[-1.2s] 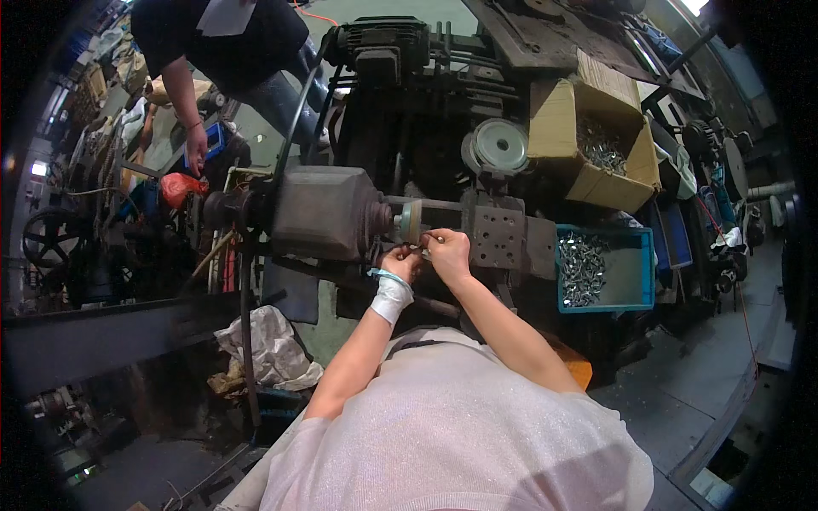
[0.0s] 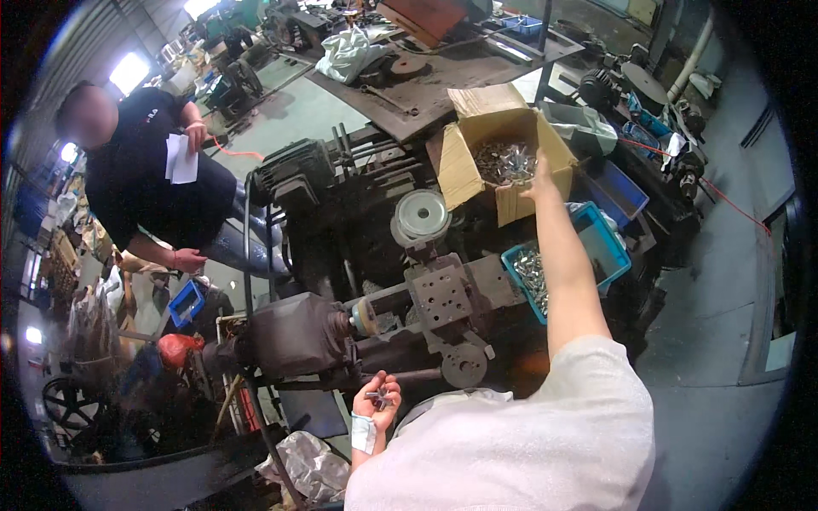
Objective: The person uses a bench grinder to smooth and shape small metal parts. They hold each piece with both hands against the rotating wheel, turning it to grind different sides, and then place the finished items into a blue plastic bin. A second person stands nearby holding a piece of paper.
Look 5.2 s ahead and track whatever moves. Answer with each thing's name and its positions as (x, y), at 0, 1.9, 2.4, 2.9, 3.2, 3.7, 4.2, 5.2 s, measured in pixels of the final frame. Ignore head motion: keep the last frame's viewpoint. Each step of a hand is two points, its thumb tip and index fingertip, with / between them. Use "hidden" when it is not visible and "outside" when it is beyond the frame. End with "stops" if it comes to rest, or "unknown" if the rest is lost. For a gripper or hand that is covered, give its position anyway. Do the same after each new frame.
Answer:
left hand: (374, 377)/(379, 374) (368, 384)/(385, 399) (372, 382)/(386, 391) (371, 394)/(382, 401) (379, 395)/(392, 403) (372, 388)/(389, 395) (373, 390)/(389, 398) (378, 395)/(389, 403)
right hand: (539, 148)/(518, 156) (382, 411)/(376, 407) (372, 409)/(375, 405) (379, 390)/(380, 390) (379, 389)/(384, 393) (388, 372)/(389, 377) (383, 374)/(382, 375) (384, 387)/(383, 388)

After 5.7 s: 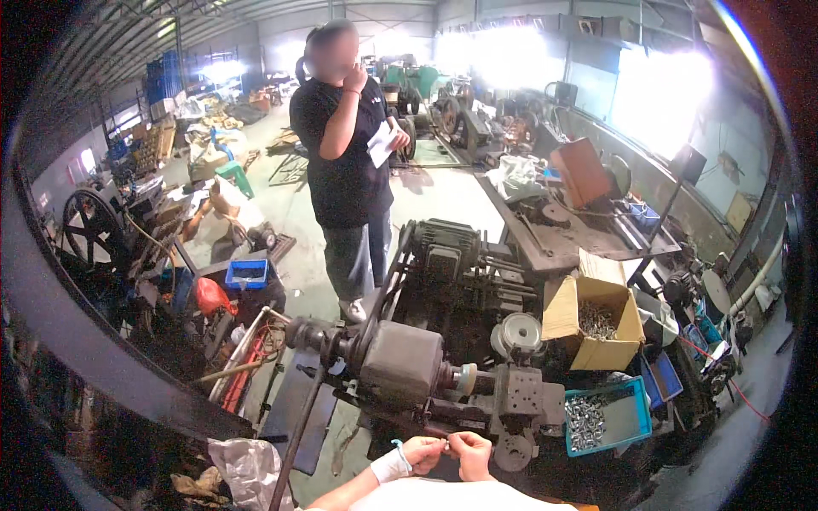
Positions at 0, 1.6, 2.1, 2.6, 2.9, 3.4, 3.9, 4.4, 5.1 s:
small silver metal part: (446, 445) (441, 442) (450, 443) (465, 416) (466, 406) (460, 401) stops
left hand: (443, 441)/(444, 451) (439, 442)/(441, 453) (450, 450)/(448, 454) (466, 419)/(466, 421) (468, 408)/(469, 412) (462, 402)/(460, 408) stops
right hand: (453, 436)/(450, 439) (445, 434)/(442, 435) (456, 439)/(453, 439) (474, 410)/(471, 410) (473, 399)/(471, 399) stops

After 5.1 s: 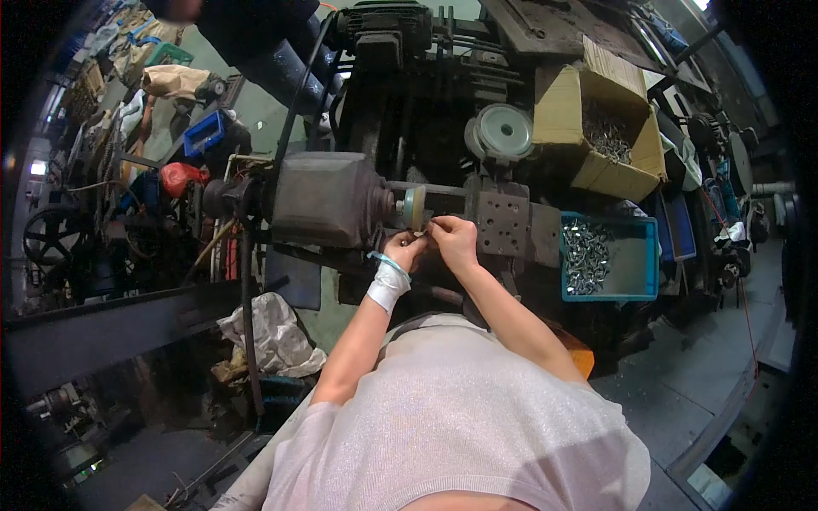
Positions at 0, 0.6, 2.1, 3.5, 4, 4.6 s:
small silver metal part: hidden (416, 268) (421, 230) (421, 230) hidden hidden
left hand: (425, 236)/(423, 243) (390, 239)/(434, 252) (423, 231)/(426, 239) (426, 234)/(427, 240) (392, 238)/(422, 253) (419, 255)/(423, 261)
right hand: (431, 225)/(430, 222) (417, 270)/(415, 261) (430, 222)/(430, 220) (431, 222)/(430, 221) (423, 260)/(421, 260) (433, 248)/(431, 243)

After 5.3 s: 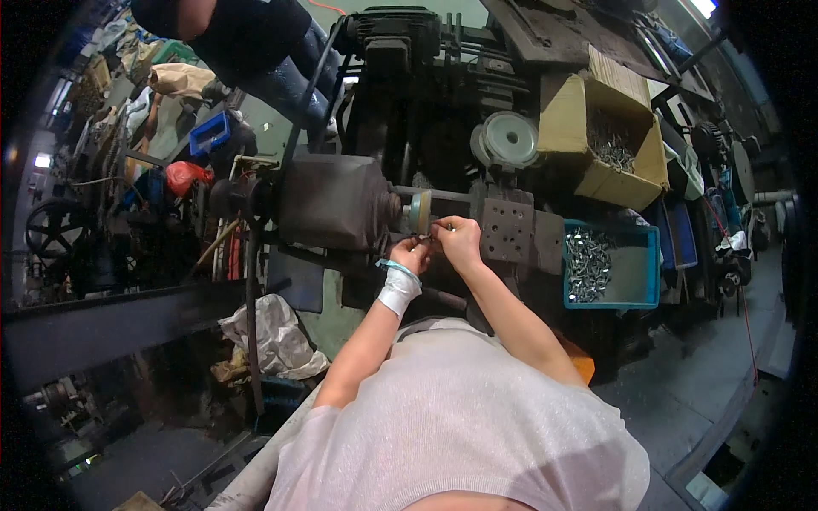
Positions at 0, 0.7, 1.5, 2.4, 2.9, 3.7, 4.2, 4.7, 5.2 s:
small silver metal part: (426, 236) (432, 252) (434, 253) (436, 255) (438, 255) (436, 254) (429, 238) (426, 235) hidden
left hand: (426, 239)/(428, 244) (425, 254)/(434, 265) (433, 256)/(434, 259) (435, 253)/(437, 255) (435, 254)/(436, 255) (438, 258)/(439, 262) (429, 241)/(433, 248) (429, 236)/(431, 243) (383, 242)/(423, 247)
right hand: (435, 226)/(436, 225) (441, 248)/(436, 243) (437, 246)/(437, 243) (438, 243)/(438, 241) (439, 244)/(440, 242) (444, 245)/(442, 244) (437, 229)/(436, 227) (436, 224)/(438, 222) (440, 260)/(444, 260)

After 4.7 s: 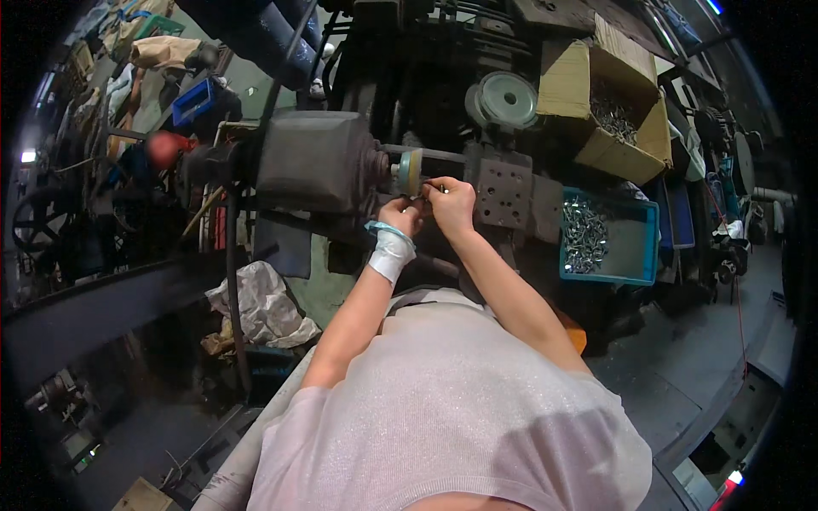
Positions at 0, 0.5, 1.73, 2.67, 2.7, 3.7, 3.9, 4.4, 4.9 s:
handful of small metal parts: hidden hidden hidden hidden hidden hidden hidden (456, 236) (463, 295)
small silver metal part: hidden (407, 235) (418, 200) (420, 216) (421, 215) (421, 197) (421, 200) (415, 225) (428, 264)
left hand: (420, 199)/(422, 206) (371, 204)/(414, 211) (422, 203)/(423, 210) (411, 211)/(419, 223) (411, 211)/(419, 224) (417, 199)/(419, 204) (418, 202)/(420, 205) (415, 231)/(416, 224) (428, 271)/(435, 259)
right hand: (428, 186)/(430, 184) (432, 225)/(436, 224) (428, 190)/(431, 188) (434, 209)/(429, 204) (434, 211)/(429, 205) (427, 190)/(426, 187) (428, 191)/(426, 187) (430, 225)/(428, 215) (437, 276)/(441, 263)

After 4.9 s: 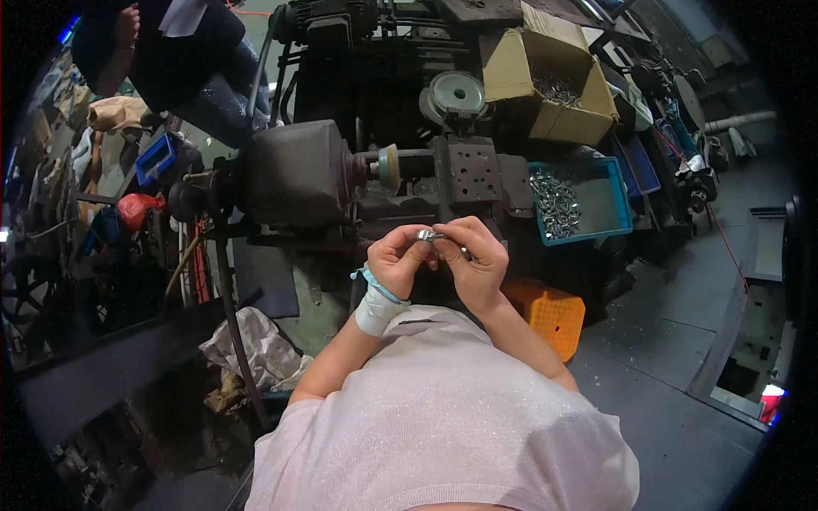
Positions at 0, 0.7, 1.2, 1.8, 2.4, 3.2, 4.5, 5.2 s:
handful of small metal parts: (467, 253) (553, 186) hidden hidden hidden hidden hidden hidden
left hand: (428, 243)/(431, 233) (471, 232)/(469, 229) (446, 244)/(451, 245) (449, 246)/(449, 242) (448, 250)/(447, 248) (427, 255)/(427, 252) (150, 352)/(128, 355) (80, 437)/(21, 289)
right hand: (438, 242)/(440, 228) (557, 172)/(553, 172) (603, 113)/(595, 112) (561, 181)/(571, 173) (559, 180)/(570, 177) (548, 181)/(554, 180) (540, 186)/(549, 189) (552, 178)/(553, 188)

